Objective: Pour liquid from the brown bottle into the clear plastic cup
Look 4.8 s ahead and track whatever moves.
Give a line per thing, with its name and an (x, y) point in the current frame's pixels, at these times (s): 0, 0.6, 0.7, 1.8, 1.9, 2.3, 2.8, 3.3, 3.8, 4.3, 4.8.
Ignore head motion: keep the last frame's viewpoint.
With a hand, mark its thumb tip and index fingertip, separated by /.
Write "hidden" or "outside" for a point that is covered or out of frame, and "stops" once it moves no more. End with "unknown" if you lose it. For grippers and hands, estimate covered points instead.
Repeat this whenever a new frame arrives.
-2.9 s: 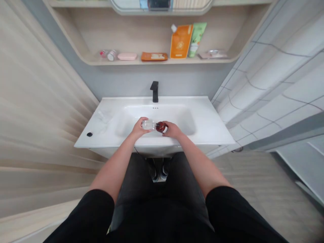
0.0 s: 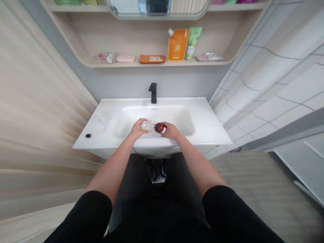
small clear plastic bottle: (147, 126) (147, 124) (147, 124) (148, 123) (148, 123) (148, 123) (149, 122) (149, 121) (150, 120) stops
left hand: (150, 132)/(147, 121) (150, 131)/(147, 120) (150, 131)/(148, 120) (152, 129)/(149, 118) (151, 129)/(149, 118) (151, 129)/(149, 118) (151, 128)/(149, 117) (151, 128)/(150, 116) (152, 126)/(151, 115) stops

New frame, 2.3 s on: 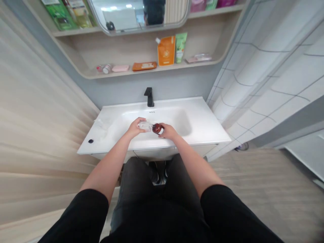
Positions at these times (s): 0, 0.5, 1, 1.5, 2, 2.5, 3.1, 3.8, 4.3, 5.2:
small clear plastic bottle: (145, 126) (146, 125) (146, 124) (146, 123) (147, 122) (147, 121) (148, 120) (150, 118) (151, 117) (155, 115)
left hand: (148, 131)/(145, 121) (148, 131)/(146, 120) (148, 130)/(146, 119) (148, 129)/(147, 118) (149, 128)/(148, 118) (149, 127)/(149, 116) (150, 126)/(150, 115) (151, 124)/(153, 113) (151, 123)/(155, 112) (152, 119)/(160, 110)

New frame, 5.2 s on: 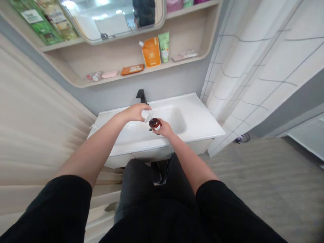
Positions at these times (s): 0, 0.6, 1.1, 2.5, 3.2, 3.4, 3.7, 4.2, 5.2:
brown bottle with white label: (155, 124) (156, 124) (156, 124) (156, 125) (156, 127) (161, 123) (183, 115) (197, 113) (196, 113)
small clear plastic bottle: (146, 115) (151, 114) (152, 114) (150, 114) (131, 129) (132, 129) (135, 131) (137, 130) (147, 130)
left hand: (144, 120)/(151, 111) (148, 117)/(156, 111) (149, 117)/(157, 111) (146, 119)/(155, 110) (133, 132)/(126, 127) (135, 133)/(128, 128) (139, 135)/(131, 129) (140, 135)/(134, 130) (138, 137)/(139, 129)
right hand: (153, 132)/(155, 121) (153, 131)/(155, 119) (153, 131)/(155, 119) (153, 131)/(155, 119) (152, 132)/(155, 121) (157, 128)/(161, 118) (177, 119)/(185, 112) (191, 115)/(201, 109) (145, 137)/(148, 129)

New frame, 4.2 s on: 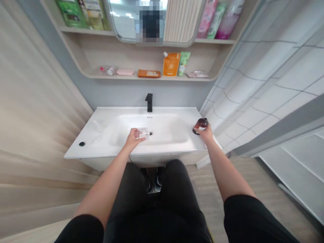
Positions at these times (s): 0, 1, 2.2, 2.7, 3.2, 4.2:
small clear plastic bottle: (142, 133) (152, 135) stops
white pump top with tube: hidden hidden (139, 136) (146, 135) (147, 135) (149, 134)
left hand: (146, 139)/(138, 132) (142, 140)/(144, 132) (140, 137)/(139, 135) (149, 135)/(146, 136) (149, 139)/(152, 134) (150, 137)/(150, 132)
right hand: (195, 128)/(204, 124) (150, 141)/(153, 134) (150, 143)/(152, 133) stops

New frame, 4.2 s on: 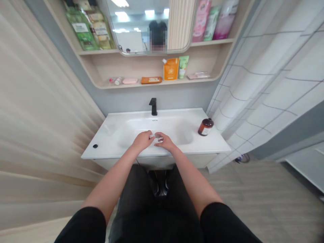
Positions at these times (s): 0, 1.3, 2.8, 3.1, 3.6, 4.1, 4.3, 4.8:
brown bottle with white label: (206, 128) (206, 128) (206, 128) (206, 128) (205, 127) (185, 146) (169, 158) (165, 160)
black bottle cap: (95, 146) (95, 146) (95, 146) (93, 148) (107, 152) (141, 149) (157, 150) (163, 155)
small clear plastic bottle: (158, 138) (158, 139) (106, 138) stops
left hand: (153, 139)/(154, 134) (152, 141)/(154, 134) (100, 146)/(96, 143) (98, 149)/(96, 149) (111, 152)/(107, 151) (144, 152)/(140, 148) (160, 152)/(157, 148) (162, 155)/(165, 152)
right hand: (154, 145)/(154, 135) (154, 145)/(155, 135) (167, 136)/(168, 135) (200, 134)/(214, 132) (199, 128)/(207, 126) (179, 151)/(186, 139) (163, 167)/(169, 148) (159, 169)/(164, 151)

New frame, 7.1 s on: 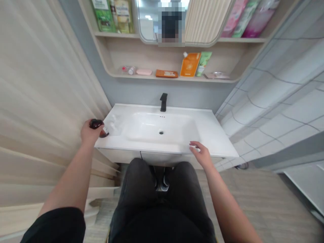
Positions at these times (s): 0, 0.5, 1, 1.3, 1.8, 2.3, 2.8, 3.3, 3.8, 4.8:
small clear plastic bottle: (115, 122) (115, 121) (129, 117) (162, 134) (167, 145) (168, 148) (170, 146) (167, 148) (167, 149) (200, 143)
white pump top with tube: (112, 117) (132, 122) (150, 127) (161, 130) (166, 139) (164, 142) (168, 141) (165, 141) (160, 138) (110, 142)
left hand: (106, 125)/(96, 124) (116, 114)/(113, 113) (133, 115)/(133, 113) (165, 133)/(166, 129) (169, 142)/(168, 138) (169, 145)/(167, 136) (175, 147)/(173, 132) (172, 148)/(169, 134) (166, 142)/(163, 133) (115, 140)/(111, 141)
right hand: (190, 147)/(190, 143) (186, 139)/(186, 137) (185, 139)/(186, 137) (176, 144)/(178, 132) (165, 152)/(167, 138) (163, 155)/(167, 141) (164, 154)/(168, 138) (163, 158)/(167, 141) (163, 158)/(169, 141) (193, 144)/(202, 139)

